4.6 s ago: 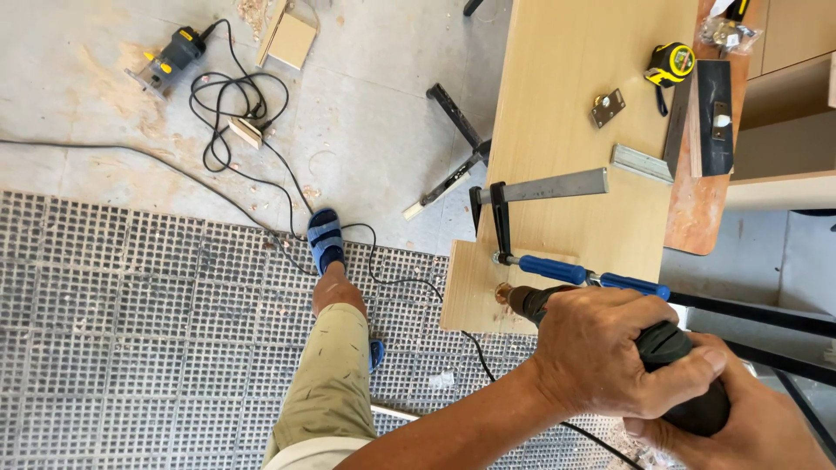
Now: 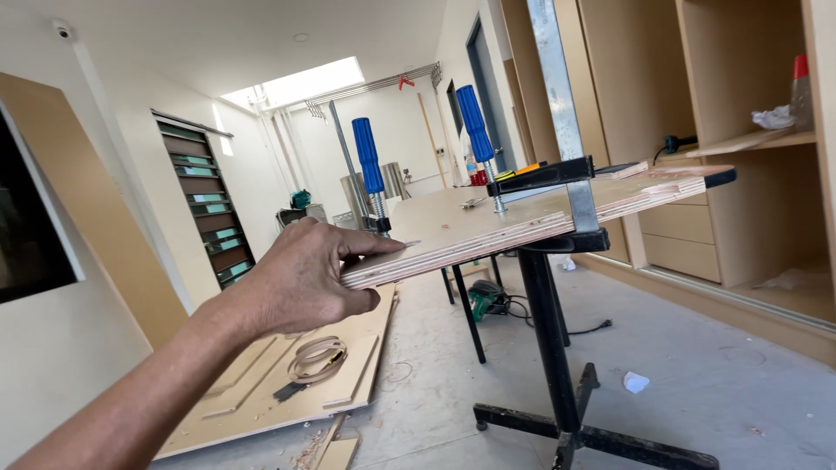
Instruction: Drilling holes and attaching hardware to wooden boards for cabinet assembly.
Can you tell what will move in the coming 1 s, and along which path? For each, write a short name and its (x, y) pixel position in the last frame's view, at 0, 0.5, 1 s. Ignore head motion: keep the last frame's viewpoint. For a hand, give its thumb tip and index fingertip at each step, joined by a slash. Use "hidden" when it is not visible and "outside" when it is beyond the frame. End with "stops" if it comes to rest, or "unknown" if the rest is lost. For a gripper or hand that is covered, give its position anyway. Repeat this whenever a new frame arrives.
left hand: (371, 299)/(398, 247) (354, 309)/(382, 253) (381, 319)/(414, 258)

